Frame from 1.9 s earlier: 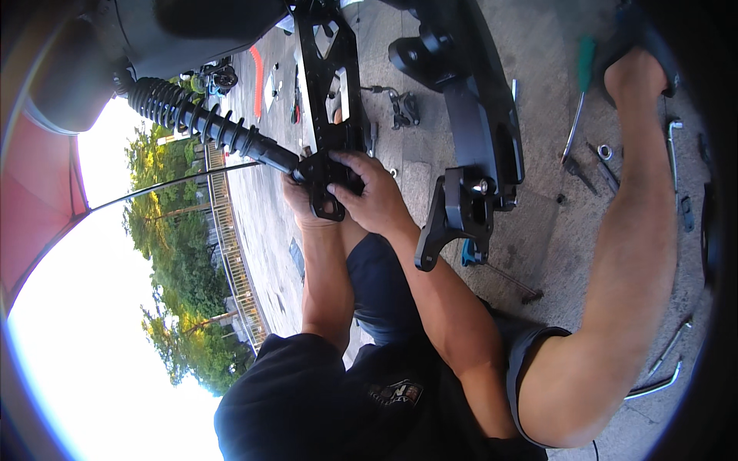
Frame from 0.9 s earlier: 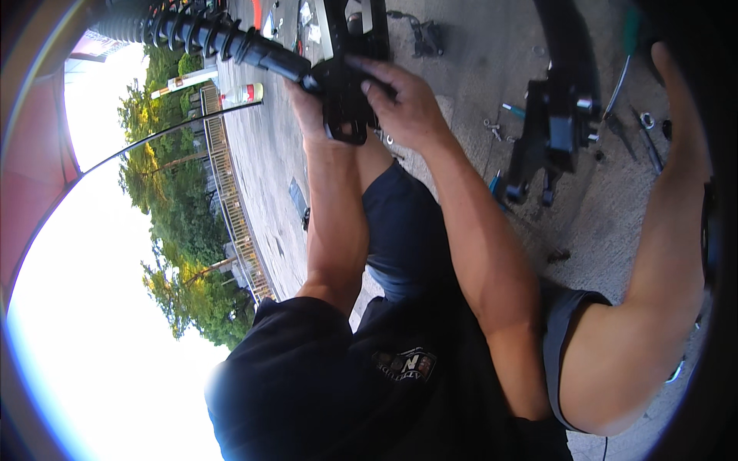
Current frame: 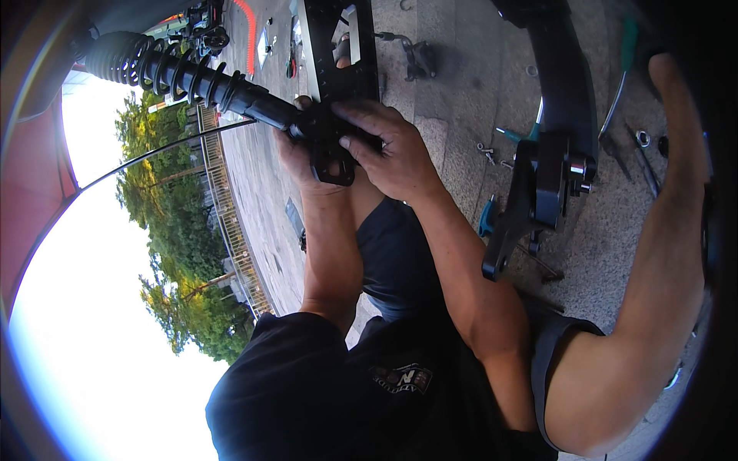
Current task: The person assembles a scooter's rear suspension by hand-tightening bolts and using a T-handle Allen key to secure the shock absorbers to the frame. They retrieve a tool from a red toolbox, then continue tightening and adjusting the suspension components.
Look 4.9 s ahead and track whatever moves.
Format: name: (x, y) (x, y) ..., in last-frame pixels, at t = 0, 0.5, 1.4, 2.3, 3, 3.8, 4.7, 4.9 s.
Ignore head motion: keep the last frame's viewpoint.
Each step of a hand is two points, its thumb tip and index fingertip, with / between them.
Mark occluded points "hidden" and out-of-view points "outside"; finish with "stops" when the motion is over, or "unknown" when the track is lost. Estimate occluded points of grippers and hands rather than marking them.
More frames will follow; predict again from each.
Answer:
black shock mount bracket: (327, 145) (331, 143) (356, 136) (367, 129) (385, 107) (400, 121) (370, 124) (362, 125)
left hand: (277, 119)/(309, 97) (289, 112)/(309, 101) (299, 99)/(325, 84) (305, 100)/(312, 83) (328, 70)/(367, 60) (308, 78)/(345, 57) (312, 81)/(342, 69) (310, 87)/(331, 70)
right hand: (348, 141)/(337, 107) (355, 139)/(344, 105) (393, 127)/(385, 99) (516, 173)/(519, 154) (535, 169)/(541, 148) (550, 181)/(560, 156) (523, 171)/(526, 151) (510, 167)/(516, 145)

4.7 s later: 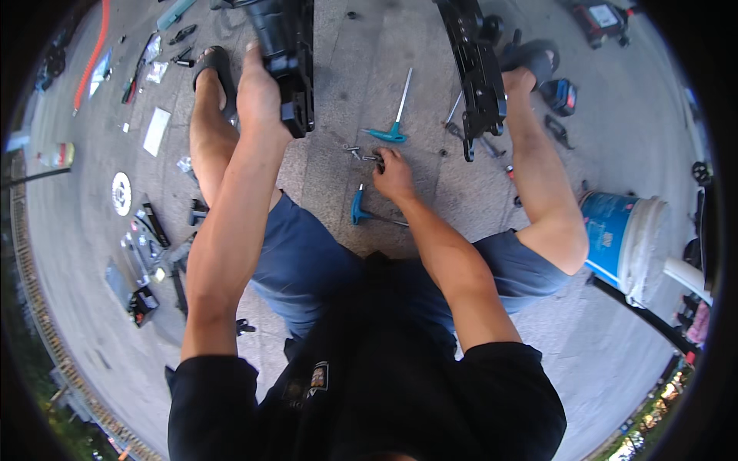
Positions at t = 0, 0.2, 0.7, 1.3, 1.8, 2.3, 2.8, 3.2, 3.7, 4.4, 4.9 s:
black shock mount bracket: (293, 101) (280, 104) (274, 114) (273, 114) (276, 111) (273, 116) (270, 110) (264, 114) (271, 111) (287, 101) (301, 97)
small silver bolt: hidden hidden hidden (360, 161) (361, 160) (351, 159) (321, 100) (287, 96) (291, 98) (309, 94) (321, 92)
left hand: (253, 48)/(288, 46) (242, 56)/(271, 45) (234, 64)/(261, 52) (231, 64)/(256, 53) (235, 59)/(262, 50) (227, 65)/(254, 54) (231, 62)/(256, 56) (226, 65)/(255, 64) (226, 68)/(260, 59) (244, 58)/(272, 53) (258, 55)/(287, 53)
right hand: (377, 167)/(377, 151) (366, 165)/(369, 147) (357, 159)/(356, 145) (373, 169)/(372, 156) (368, 168)/(370, 159) (355, 166)/(353, 154) (334, 104)/(332, 94) (300, 102)/(302, 86) (302, 102)/(302, 92) (311, 94)/(311, 90) (319, 89)/(327, 88)

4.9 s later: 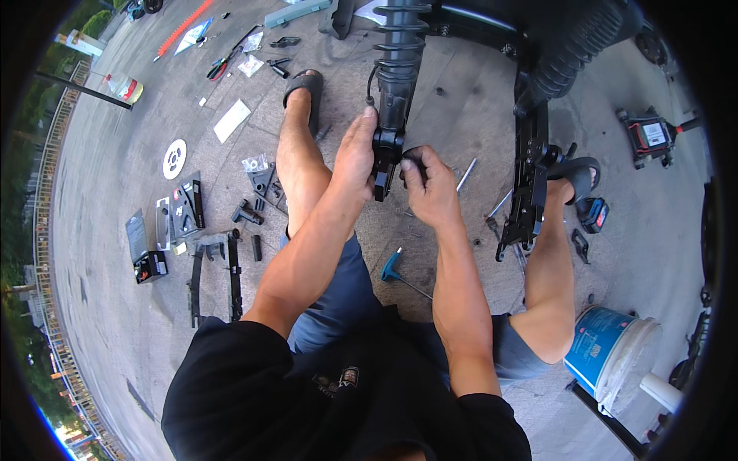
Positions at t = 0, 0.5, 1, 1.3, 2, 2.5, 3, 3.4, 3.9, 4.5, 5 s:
black shock mount bracket: (385, 161) (399, 161) (408, 159) (425, 160) (424, 161) (394, 161) (384, 161) (384, 162) (383, 164) (369, 162) (363, 163)
left hand: (364, 111)/(387, 118) (377, 111)/(390, 117) (365, 109)/(394, 118) (373, 110)/(403, 115) (364, 108)/(399, 113) (359, 111)/(389, 114) (361, 112)/(388, 114) (359, 109)/(383, 113) (357, 109)/(383, 109) (347, 113)/(369, 104) (339, 112)/(351, 101)
right hand: (404, 161)/(408, 162) (413, 157)/(417, 167) (424, 157)/(421, 174) (437, 151)/(431, 164) (440, 151)/(431, 155) (412, 154)/(413, 167) (406, 153)/(406, 163) (409, 150)/(406, 168) (408, 153)/(408, 167) (404, 153)/(400, 165) (401, 154)/(403, 156)

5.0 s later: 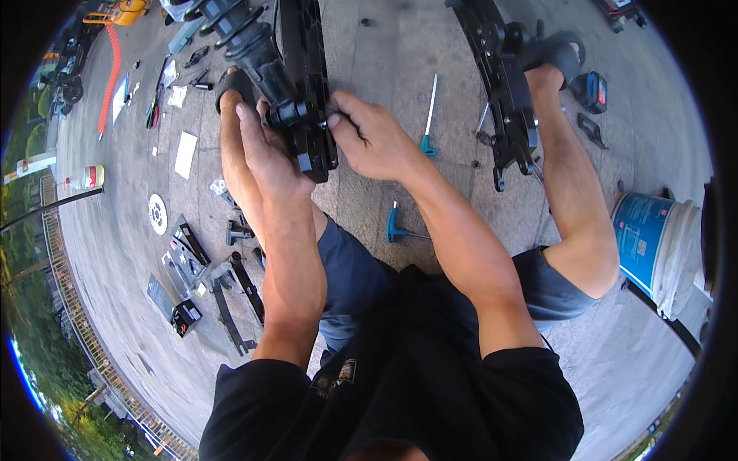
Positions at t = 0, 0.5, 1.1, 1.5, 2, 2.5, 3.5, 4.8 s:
black shock mount bracket: (308, 138) (306, 140) (306, 139) (303, 141) (287, 148) (307, 136) stops
small silver bolt: hidden hidden hidden hidden hidden (391, 160) (380, 155) (376, 138)
left hand: (239, 111)/(254, 89) (237, 116)/(261, 91) (239, 113)/(258, 90) (244, 105)/(268, 87) (245, 104)/(282, 87) (255, 108)/(285, 88) (376, 155)/(380, 156) (371, 140)/(372, 138)
right hand: (328, 116)/(335, 116) (329, 125)/(332, 115) (325, 123)/(333, 122) (327, 118)/(337, 118) (331, 110)/(339, 119) (397, 166)/(398, 155) (387, 160)/(391, 151) (385, 140)/(379, 134)

